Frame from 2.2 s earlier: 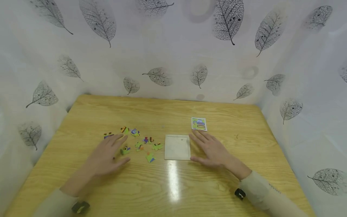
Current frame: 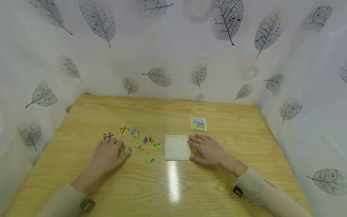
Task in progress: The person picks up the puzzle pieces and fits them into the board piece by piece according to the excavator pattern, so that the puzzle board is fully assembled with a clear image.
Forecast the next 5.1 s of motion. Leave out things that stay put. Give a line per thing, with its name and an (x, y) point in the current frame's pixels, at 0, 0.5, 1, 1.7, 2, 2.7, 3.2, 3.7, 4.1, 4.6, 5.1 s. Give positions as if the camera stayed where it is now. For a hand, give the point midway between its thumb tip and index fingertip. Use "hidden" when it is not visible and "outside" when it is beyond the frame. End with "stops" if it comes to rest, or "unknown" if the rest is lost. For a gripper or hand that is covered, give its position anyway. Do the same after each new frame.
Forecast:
green puzzle piece with yellow excavator arm joint: (127, 149) (126, 148) (126, 148) (131, 146) (137, 145) (162, 142) (169, 142) stops
left hand: (125, 152) (124, 150) (124, 150) (126, 148) (132, 145) (159, 141) (166, 140) (168, 141) (168, 142) stops

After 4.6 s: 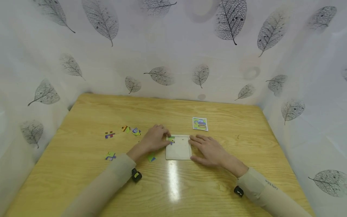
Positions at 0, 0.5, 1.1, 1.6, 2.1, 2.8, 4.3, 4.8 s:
puzzle piece with purple cab window: (137, 131) (137, 131) (137, 131) (137, 131) (136, 131) (143, 128) stops
left hand: (170, 141) (172, 141) (171, 141) (145, 133) (137, 133) (144, 130) stops

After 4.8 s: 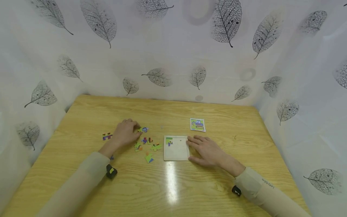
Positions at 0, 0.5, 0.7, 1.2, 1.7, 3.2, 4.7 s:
puzzle piece with purple cab window: (143, 130) (144, 130) (145, 130) (152, 132) (166, 137) (176, 141) (177, 141)
left hand: (140, 131) (141, 131) (141, 131) (148, 131) (162, 136) (172, 141) (162, 136)

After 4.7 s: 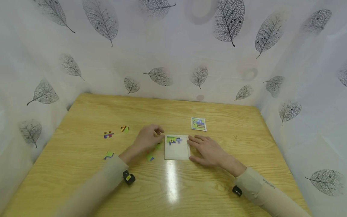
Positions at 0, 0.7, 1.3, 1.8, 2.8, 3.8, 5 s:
green corner puzzle piece with purple edge: (109, 156) (109, 156) (109, 156) (110, 156) (116, 153) (120, 154) (162, 141)
left hand: (163, 135) (130, 135) (107, 149) (109, 156) (116, 154) (117, 155) (160, 140)

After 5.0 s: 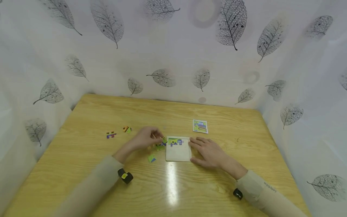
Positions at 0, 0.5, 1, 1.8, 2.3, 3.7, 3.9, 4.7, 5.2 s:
green corner puzzle piece with purple edge: (164, 142) (179, 142) (184, 142) stops
left hand: (162, 141) (178, 141) (183, 140) (182, 141) (183, 142) (183, 143) (183, 143) (158, 137) (141, 141)

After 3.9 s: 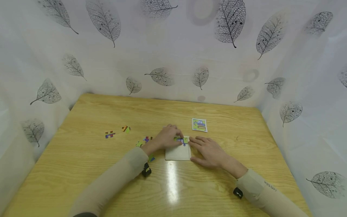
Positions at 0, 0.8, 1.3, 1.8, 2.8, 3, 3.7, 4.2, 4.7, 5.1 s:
green puzzle piece with orange tab: (139, 143) (139, 143) (139, 143) (140, 144) (139, 143) (138, 145) (138, 146) (137, 147) (148, 147) (162, 147)
left hand: (182, 142) (157, 137) (140, 140) (138, 146) (139, 145) (138, 146) (134, 147) (134, 147) (143, 148) (158, 147)

